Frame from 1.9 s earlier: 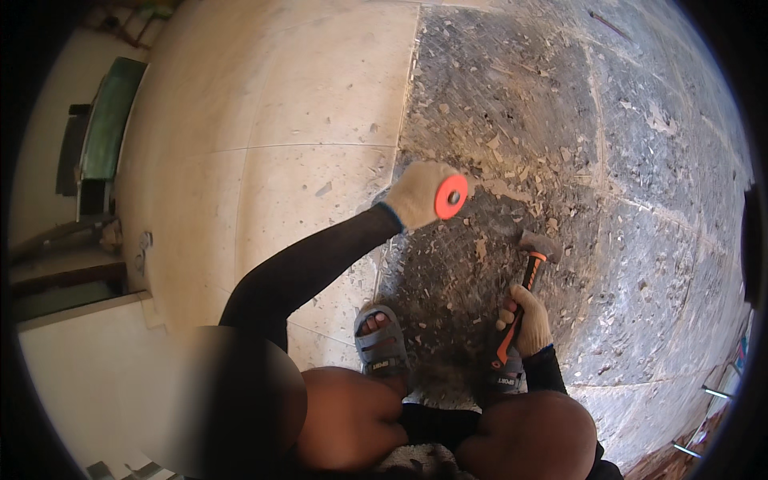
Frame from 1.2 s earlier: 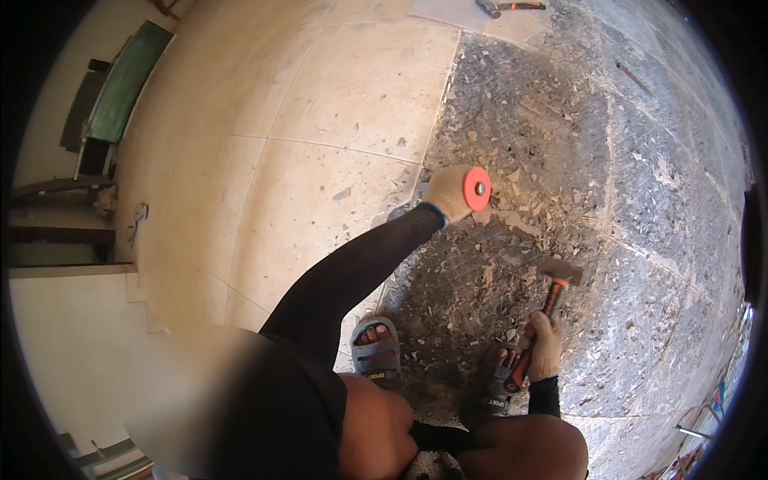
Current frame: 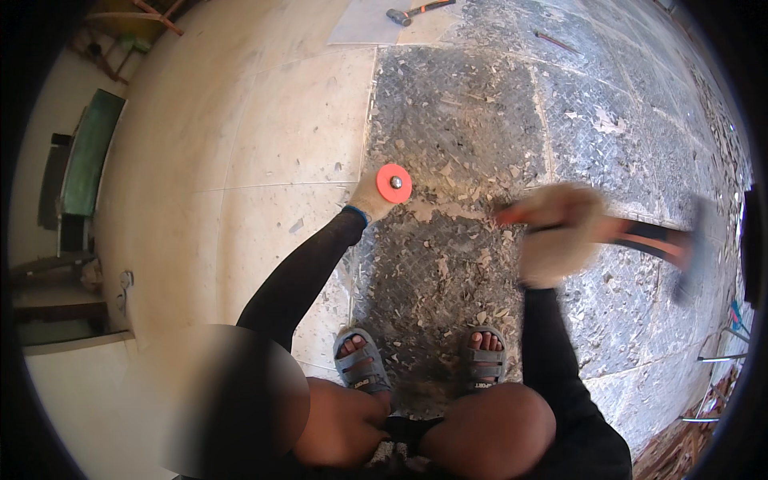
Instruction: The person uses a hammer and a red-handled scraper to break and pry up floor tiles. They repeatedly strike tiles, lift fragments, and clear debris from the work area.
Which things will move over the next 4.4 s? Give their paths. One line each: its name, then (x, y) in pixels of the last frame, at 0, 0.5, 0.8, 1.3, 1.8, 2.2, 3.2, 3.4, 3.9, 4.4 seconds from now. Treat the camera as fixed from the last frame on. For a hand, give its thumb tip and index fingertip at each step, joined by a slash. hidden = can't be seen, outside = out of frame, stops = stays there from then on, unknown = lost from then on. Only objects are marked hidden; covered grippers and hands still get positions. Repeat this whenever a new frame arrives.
chisel with red handle and guard: (392, 184) (392, 183) (390, 185) (400, 191) (407, 286) stops
hammer with orange and black handle: (624, 233) (670, 202) (433, 223) (647, 208) (488, 286) (482, 293) (479, 294) (478, 294) (477, 283) (477, 283)
pointed beige tile fragment: hidden hidden hidden (330, 217) (330, 217) (337, 223) hidden hidden (427, 279) (434, 300)
squarish beige tile fragment: hidden hidden hidden (347, 196) (347, 196) (347, 196) (350, 209) (368, 223) (434, 270) (445, 283)
left hand: (402, 191)/(397, 179) (401, 190)/(397, 178) (403, 193)/(399, 183) (411, 195)/(405, 187) (377, 246)/(370, 223) (339, 230)/(329, 213) (359, 216)/(356, 205) (365, 244)/(367, 233) (410, 288)/(422, 256) (296, 236)/(289, 224)
right hand: (571, 188)/(551, 198) (636, 185)/(618, 206) (441, 236)/(446, 240) (609, 190)/(601, 196) (475, 301)/(480, 308) (471, 311)/(480, 310) (468, 310)/(478, 311) (467, 309)/(480, 306) (425, 289)/(427, 267) (440, 292)/(439, 281)

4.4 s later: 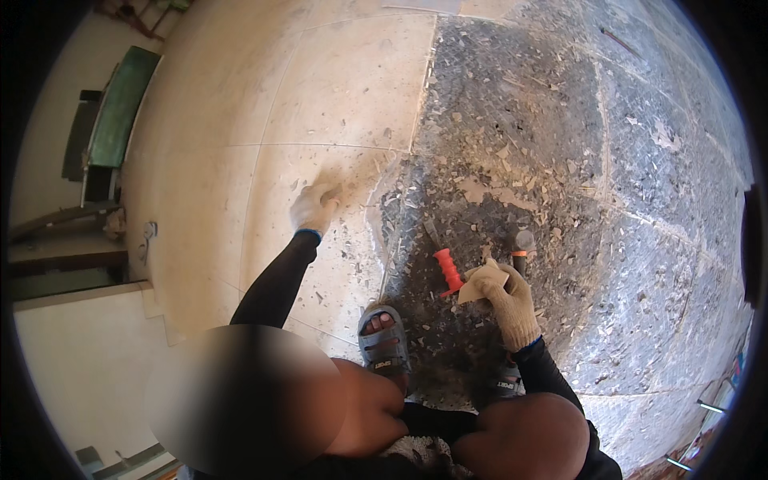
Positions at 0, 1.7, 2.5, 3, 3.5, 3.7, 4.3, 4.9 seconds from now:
chisel with red handle and guard: (448, 266) (448, 266) (448, 266) (448, 274) (456, 192) (467, 188) (498, 159) (477, 164)
hammer with orange and black handle: (520, 269) (520, 269) (539, 278) (551, 268) (558, 254) (558, 242) (557, 247) (527, 253)
left hand: (333, 200)/(327, 187) (353, 317)/(357, 302) (407, 316)/(431, 290) (439, 301)/(454, 286) (452, 216)/(461, 193) (463, 211)/(467, 187) (492, 179)/(492, 158) (479, 169)/(479, 154)
right hand: (482, 282)/(481, 270) (702, 207)/(710, 199) (530, 293)/(516, 296) (534, 275)/(541, 288) (546, 271)/(556, 284) (549, 264)/(564, 274) (547, 266)/(559, 280) (528, 251)/(522, 264)

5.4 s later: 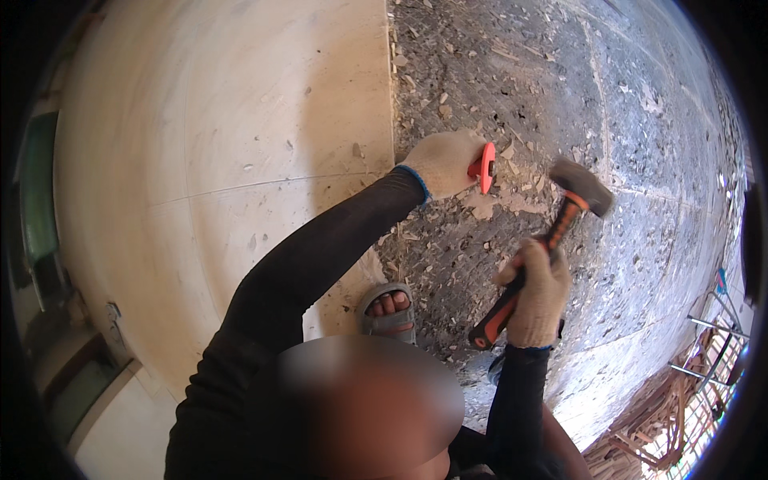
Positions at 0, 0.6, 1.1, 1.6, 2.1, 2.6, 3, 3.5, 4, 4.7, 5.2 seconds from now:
chisel with red handle and guard: (478, 169) (477, 169) (472, 166) (468, 168) (470, 171) (472, 176) (448, 185) (422, 244) (417, 285) (455, 269) (469, 201)
hammer with orange and black handle: (546, 246) (578, 268) (603, 268) (596, 277) (531, 254) (523, 254) (498, 257) (501, 256) (504, 255) stops
left hand: (479, 169)/(477, 157) (482, 175)/(476, 158) (479, 173)/(474, 156) (471, 179)/(467, 166) (473, 178)/(468, 166) (471, 184)/(469, 170) (451, 193)/(447, 179) (421, 257)/(407, 248) (414, 299)/(405, 290) (451, 278)/(442, 268) (470, 203)/(465, 193)
right hand: (530, 245)/(526, 247) (566, 247)/(558, 255) (590, 253)/(577, 261) (585, 256)/(572, 267) (511, 245)/(506, 253) (502, 243)/(502, 251) (481, 248)/(481, 260) (483, 210)/(506, 201) (382, 166)/(417, 149) (633, 220)/(633, 210) (490, 258)/(514, 258)

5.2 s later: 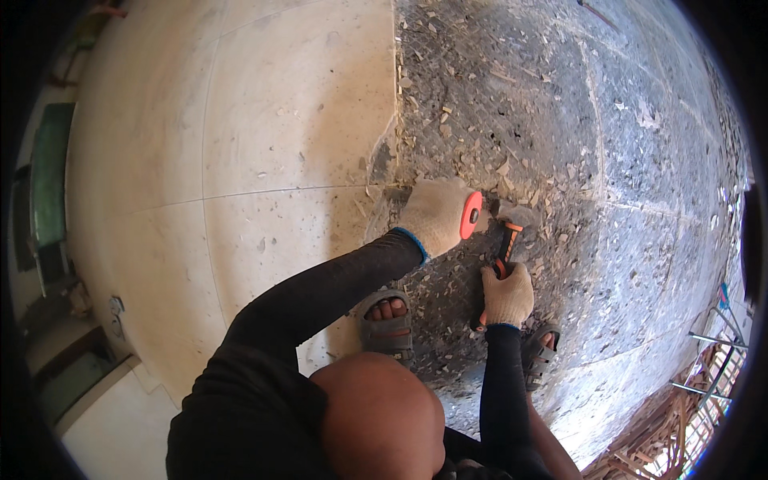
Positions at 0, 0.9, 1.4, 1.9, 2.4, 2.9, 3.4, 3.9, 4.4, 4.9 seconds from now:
chisel with red handle and guard: (466, 215) (456, 212) (442, 181) (444, 176) (443, 181) (440, 180) (440, 180) (412, 208) (436, 203) (415, 155)
hammer with orange and black handle: (500, 264) (500, 265) (526, 262) (675, 295) (731, 335) hidden hidden (476, 275) (481, 274) hidden
left hand: (467, 216)/(462, 207) (464, 217)/(457, 205) (453, 189)/(450, 169) (453, 185)/(448, 163) (452, 189)/(448, 166) (450, 190)/(446, 166) (450, 193)/(447, 169) (415, 212)/(413, 205) (442, 208)/(435, 197) (427, 167)/(425, 148)
right hand: (486, 271)/(510, 272) (504, 258)/(501, 262) (507, 259)/(511, 255) (609, 231)/(588, 237) (628, 246)/(605, 255) (693, 282)/(665, 296) (655, 260)/(637, 268) (461, 271)/(465, 283) (474, 264)/(479, 277) (639, 277)/(626, 279)

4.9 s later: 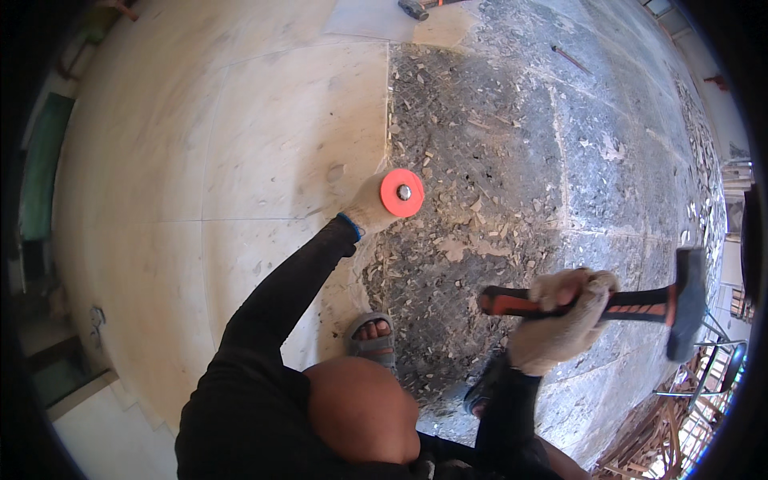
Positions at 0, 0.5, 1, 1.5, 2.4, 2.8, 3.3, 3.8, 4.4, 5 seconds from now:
chisel with red handle and guard: (401, 193) (408, 195) (416, 205) (409, 199) (405, 204) (408, 206) (420, 234) (442, 172) (454, 150) (439, 156)
hammer with orange and black handle: (612, 305) (624, 279) (600, 276) (582, 272) (437, 273) (576, 294) (533, 271) (517, 274) (541, 254) (548, 213)
left hand: (411, 204)/(410, 188) (417, 202)/(415, 186) (423, 210)/(419, 196) (417, 205)/(416, 188) (415, 217)/(416, 201) (417, 215)/(414, 197) (425, 232)/(422, 224) (447, 174)/(441, 162) (455, 152)/(446, 149) (447, 157)/(442, 147)
right hand: (588, 277)/(578, 280) (608, 267)/(588, 279) (596, 262)/(576, 276) (565, 269)/(549, 282) (413, 277)/(411, 288) (565, 271)/(543, 286) (513, 264)/(513, 280) (499, 270)/(499, 286) (525, 245)/(521, 267) (529, 207)/(523, 223)

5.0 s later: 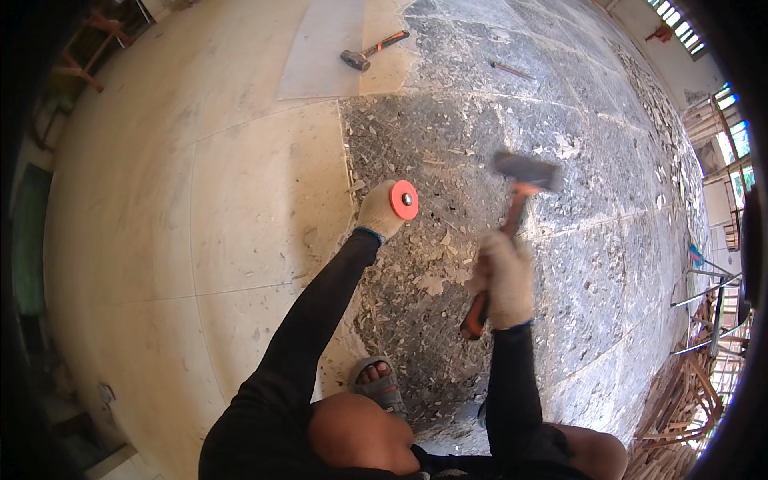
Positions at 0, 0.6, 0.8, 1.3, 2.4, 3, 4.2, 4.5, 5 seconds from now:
chisel with red handle and guard: (402, 200) (401, 198) (401, 197) (398, 196) (403, 204) (407, 268) (392, 264) stops
hammer with orange and black handle: (508, 234) (570, 232) (620, 249) (640, 241) (477, 258) (476, 278) (442, 291) stops
small tile chip: (310, 237) (310, 237) (310, 237) (310, 237) (310, 237) (310, 237) (313, 247) (317, 255) (355, 280)
small beige tile piece: hidden hidden hidden hidden hidden (324, 271) (307, 289) (308, 287) (346, 279)
left hand: (410, 201)/(403, 192) (406, 199)/(401, 189) (406, 200)/(401, 189) (402, 199)/(395, 187) (407, 207)/(400, 197) (398, 265)/(408, 244) (316, 290)/(300, 281) (317, 293)/(303, 281) (346, 291)/(341, 274)
right hand: (489, 234)/(487, 249) (554, 225)/(537, 239) (618, 211)/(586, 225) (636, 217)/(614, 231) (449, 257)/(453, 269) (462, 286)/(469, 291) (322, 247)/(321, 235) (317, 262)/(319, 249) (357, 255)/(334, 265)

